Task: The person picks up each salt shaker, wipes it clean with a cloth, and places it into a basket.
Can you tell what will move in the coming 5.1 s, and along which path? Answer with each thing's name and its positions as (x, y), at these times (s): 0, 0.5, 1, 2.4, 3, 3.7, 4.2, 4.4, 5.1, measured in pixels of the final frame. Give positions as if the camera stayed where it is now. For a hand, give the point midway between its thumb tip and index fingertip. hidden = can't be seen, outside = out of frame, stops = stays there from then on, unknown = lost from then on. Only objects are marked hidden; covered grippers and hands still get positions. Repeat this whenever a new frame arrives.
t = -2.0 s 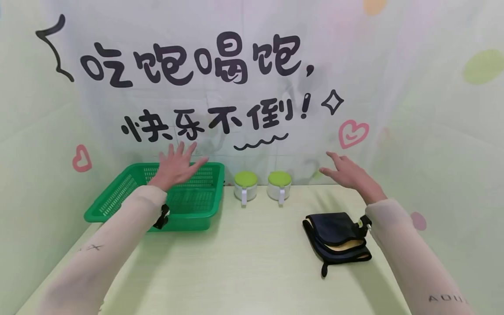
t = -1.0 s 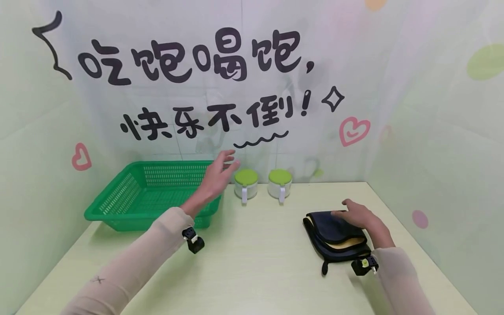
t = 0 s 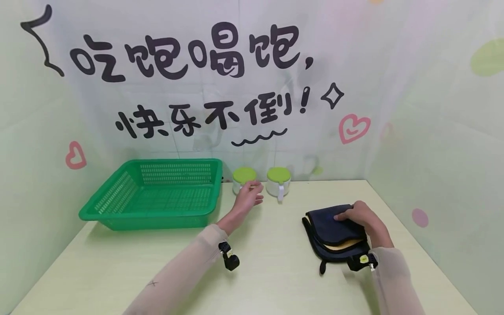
salt shaker with green lid: (278, 182) (278, 182) (279, 181) (269, 177) (265, 183) (268, 186) stops
dark blue and yellow cloth: (335, 233) (338, 227) (342, 218) (332, 211) (315, 214) (296, 222) (293, 225) (293, 227) (287, 231)
left hand: (254, 184) (267, 190) (276, 190) (254, 187) (247, 194) (250, 197) stops
right hand: (336, 214) (336, 204) (340, 192) (325, 173) (306, 177) (275, 191) (270, 195) (268, 197) (261, 203)

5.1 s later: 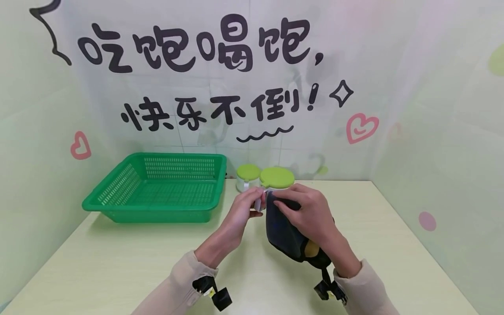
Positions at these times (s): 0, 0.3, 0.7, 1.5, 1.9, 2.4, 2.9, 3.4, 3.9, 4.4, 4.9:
dark blue and yellow cloth: (293, 229) (293, 232) (293, 237) (294, 240) (295, 240) (295, 233) (295, 233) (295, 236) (295, 238) (296, 237) (297, 233)
right hand: (267, 199) (264, 203) (263, 209) (263, 214) (263, 213) (268, 202) (268, 202) (266, 206) (265, 211) (267, 208) (268, 202)

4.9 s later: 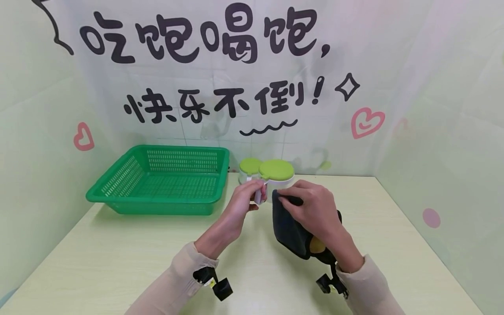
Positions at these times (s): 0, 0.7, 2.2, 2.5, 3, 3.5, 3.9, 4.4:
right hand: (272, 197) (274, 195) (276, 192) (280, 191) (276, 199) (276, 202) (276, 197) (282, 190)

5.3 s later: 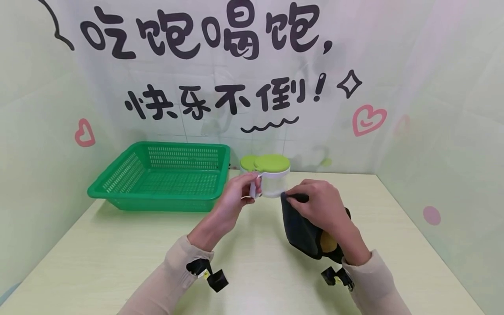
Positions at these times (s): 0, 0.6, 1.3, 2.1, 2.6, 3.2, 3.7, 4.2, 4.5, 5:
dark blue and yellow cloth: (309, 227) (310, 219) (313, 224) (315, 226) (314, 218) (314, 223) (313, 226) (315, 220) stops
right hand: (280, 197) (285, 187) (284, 193) (286, 194) (289, 185) (285, 193) (284, 197) (288, 189) (290, 186) (288, 189)

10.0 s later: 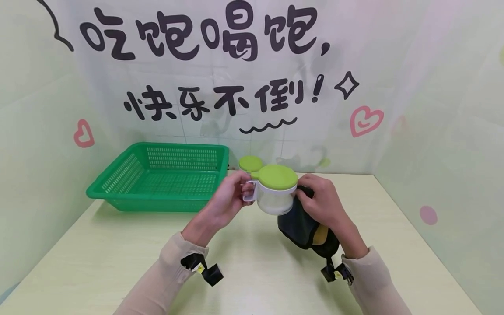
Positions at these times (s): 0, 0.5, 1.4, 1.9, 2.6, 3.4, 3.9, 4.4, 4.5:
salt shaker with green lid: (276, 189) (281, 194) (281, 194) (282, 196) (284, 199) (286, 198) (289, 204) stops
dark blue and yellow cloth: (305, 222) (312, 219) (304, 228) (308, 225) (311, 223) (307, 228) (316, 223) (311, 232) (309, 235)
left hand: (242, 181) (246, 186) (245, 185) (246, 185) (248, 187) (248, 187) (253, 191) stops
right hand: (287, 189) (292, 181) (285, 191) (289, 187) (291, 180) (288, 186) (290, 182) (282, 193) (281, 195)

